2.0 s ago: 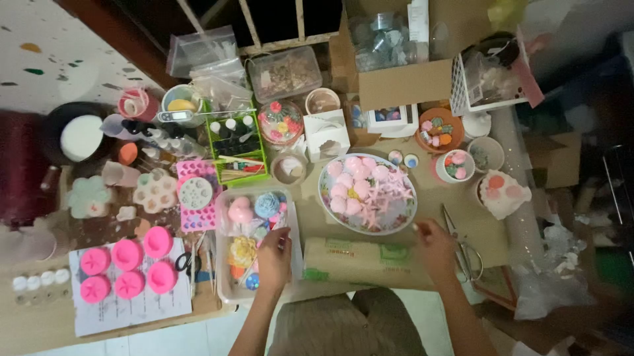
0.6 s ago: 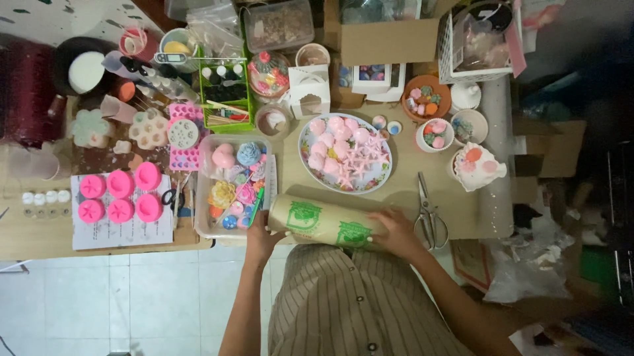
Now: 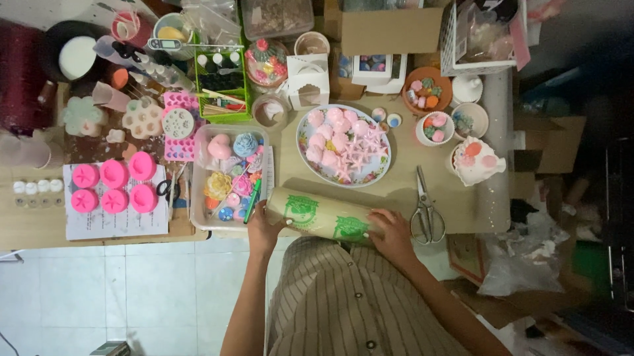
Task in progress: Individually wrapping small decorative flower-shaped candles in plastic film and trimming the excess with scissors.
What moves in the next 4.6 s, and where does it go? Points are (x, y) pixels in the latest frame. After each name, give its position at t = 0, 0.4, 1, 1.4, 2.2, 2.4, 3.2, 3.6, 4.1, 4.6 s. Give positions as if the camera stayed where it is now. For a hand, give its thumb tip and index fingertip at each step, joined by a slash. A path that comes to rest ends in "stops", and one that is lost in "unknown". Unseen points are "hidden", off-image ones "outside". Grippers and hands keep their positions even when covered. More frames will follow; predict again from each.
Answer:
roll of plastic film with green print: (325, 218) (326, 214) (331, 214) (331, 212) (330, 210) (331, 212) (322, 212) (324, 206) (327, 203) (329, 202)
left hand: (289, 222)/(268, 202) (291, 218)/(268, 199) (290, 213)/(267, 196) (289, 210)/(266, 193) (290, 207)/(266, 191) (290, 208)/(267, 191) (364, 206)/(371, 201) (360, 203)/(364, 202) (359, 207)/(365, 201) (375, 207)/(391, 193)
right hand: (368, 235)/(370, 219) (373, 232)/(372, 227) (388, 232)/(391, 220) (389, 228)/(388, 223) (391, 225)/(392, 221) (393, 230)/(392, 221) (387, 222)/(384, 215) (390, 220)/(389, 213) (389, 221)/(389, 217) (399, 213)/(398, 205)

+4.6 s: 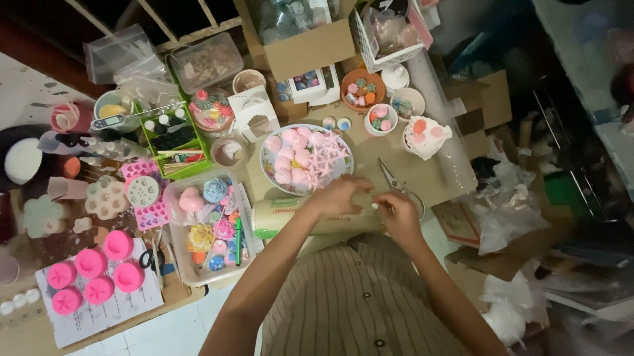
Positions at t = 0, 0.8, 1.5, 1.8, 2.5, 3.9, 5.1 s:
roll of plastic film with green print: (315, 217) (314, 220) (319, 219) (322, 217) (325, 216) (291, 192) (324, 210)
small pink flower candle: hidden hidden hidden hidden hidden (297, 155) (353, 195)
left hand: (358, 207)/(367, 189) (365, 186)/(371, 185) (367, 185)/(368, 180) (367, 182)/(368, 182) (366, 182)/(366, 182) (365, 215)/(367, 213) (359, 181)/(364, 179)
right hand: (380, 205)/(377, 199) (360, 206)/(357, 199) (360, 205)/(359, 195) (393, 214)/(391, 209) (593, 196)/(593, 188) (297, 160)/(301, 151) (373, 181)/(353, 185)

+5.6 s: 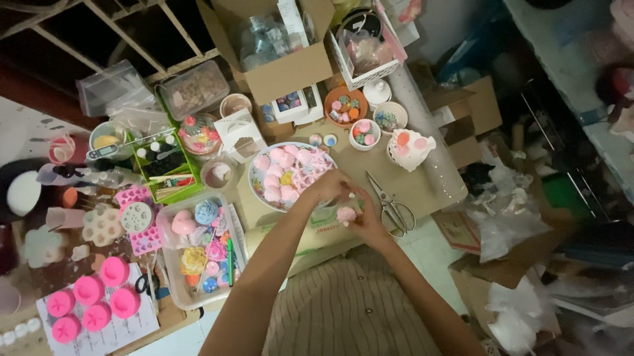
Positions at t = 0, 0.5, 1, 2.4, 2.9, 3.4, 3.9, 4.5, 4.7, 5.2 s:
large metal scissors: (387, 204) (387, 204) (387, 204) (403, 248) (390, 237) (379, 244) (361, 244) (366, 229) (399, 209) (393, 198)
small pink flower candle: (346, 215) (345, 216) (348, 219) (353, 214) (352, 218) (349, 212) (349, 205) (346, 172) (338, 165) (337, 186)
left hand: (349, 196)/(352, 191) (331, 197)/(339, 184) (346, 230)/(355, 209) (348, 224)/(354, 215) (349, 227)/(354, 217) (345, 222)/(352, 210) (346, 213)/(351, 204) (344, 174)/(346, 165) (331, 166)/(334, 157) (324, 187)/(327, 177)
right hand: (345, 222)/(356, 189) (347, 224)/(345, 209) (349, 225)/(347, 214) (414, 264)/(425, 244) (400, 245)/(404, 227) (390, 260)/(397, 240) (365, 262)/(377, 247) (365, 243)/(376, 234) (397, 222)/(409, 219) (396, 217)/(406, 203)

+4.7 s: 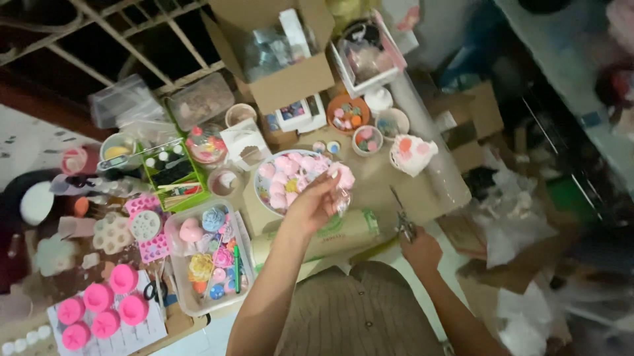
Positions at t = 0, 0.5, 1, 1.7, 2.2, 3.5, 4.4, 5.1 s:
large metal scissors: (403, 222) (397, 212) hidden hidden (362, 243) stops
small pink flower candle: (341, 177) (339, 198) (336, 208) (356, 242) (346, 257) (349, 265) (343, 304) (348, 307)
left hand: (334, 178)/(337, 170) (326, 199)/(329, 189) (324, 210)/(329, 197) (346, 241)/(356, 231) (341, 260)/(350, 249) (352, 283)/(341, 250) (352, 321)/(356, 302) (346, 317)/(353, 298)
right hand: (401, 234)/(413, 232) (400, 229)/(410, 215) (353, 229)/(359, 224) (356, 241)/(367, 228) (385, 236)/(384, 222) (364, 263)/(356, 253) (379, 267)/(365, 256) (362, 313)/(374, 300)

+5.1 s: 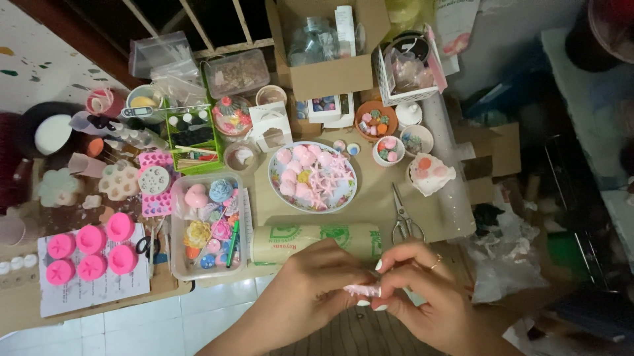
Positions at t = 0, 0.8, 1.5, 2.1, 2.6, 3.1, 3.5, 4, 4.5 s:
small pink flower candle: (363, 290) (361, 269) (367, 250) (375, 240) (378, 261) (370, 259) (368, 259) (374, 259) (361, 233)
left hand: (360, 298)/(373, 281) (362, 283)/(365, 250) (372, 270)/(379, 249) (379, 255)/(383, 235) (381, 274)/(389, 255) (369, 273)/(381, 259) (371, 275)/(368, 257) (372, 273)/(382, 258) (368, 253)/(364, 224)
right hand: (373, 298)/(389, 288) (372, 251)/(373, 251) (377, 265)/(386, 246) (403, 264)/(423, 234) (393, 264)/(401, 259) (409, 258)/(402, 230) (397, 247)/(402, 245) (383, 235)/(381, 234) (372, 240)/(359, 234)

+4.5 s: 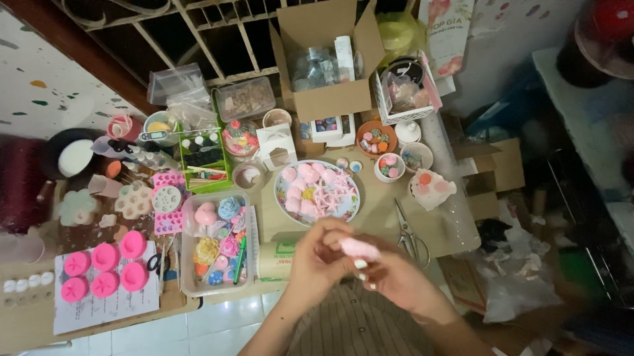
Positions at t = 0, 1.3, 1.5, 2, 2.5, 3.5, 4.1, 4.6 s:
roll of plastic film with green print: (319, 260) (319, 260) (319, 260) (319, 260) (319, 260) (321, 259) (309, 241) (305, 239)
small pink flower candle: (360, 248) (330, 241) (333, 190) (315, 187) (329, 177) stops
left hand: (363, 263)/(359, 235) (320, 248)/(319, 241) (294, 251)/(297, 245) (254, 287)/(256, 283) (244, 272)/(242, 266) (301, 247)/(302, 243) (293, 242)/(297, 237) (289, 260)/(290, 253)
right hand: (369, 254)/(357, 248) (337, 244)/(333, 237) (333, 192)/(335, 187) (312, 182)/(309, 177) (331, 194)/(328, 187) (329, 244)/(327, 241) (308, 193)/(304, 184) (296, 188)/(287, 174)

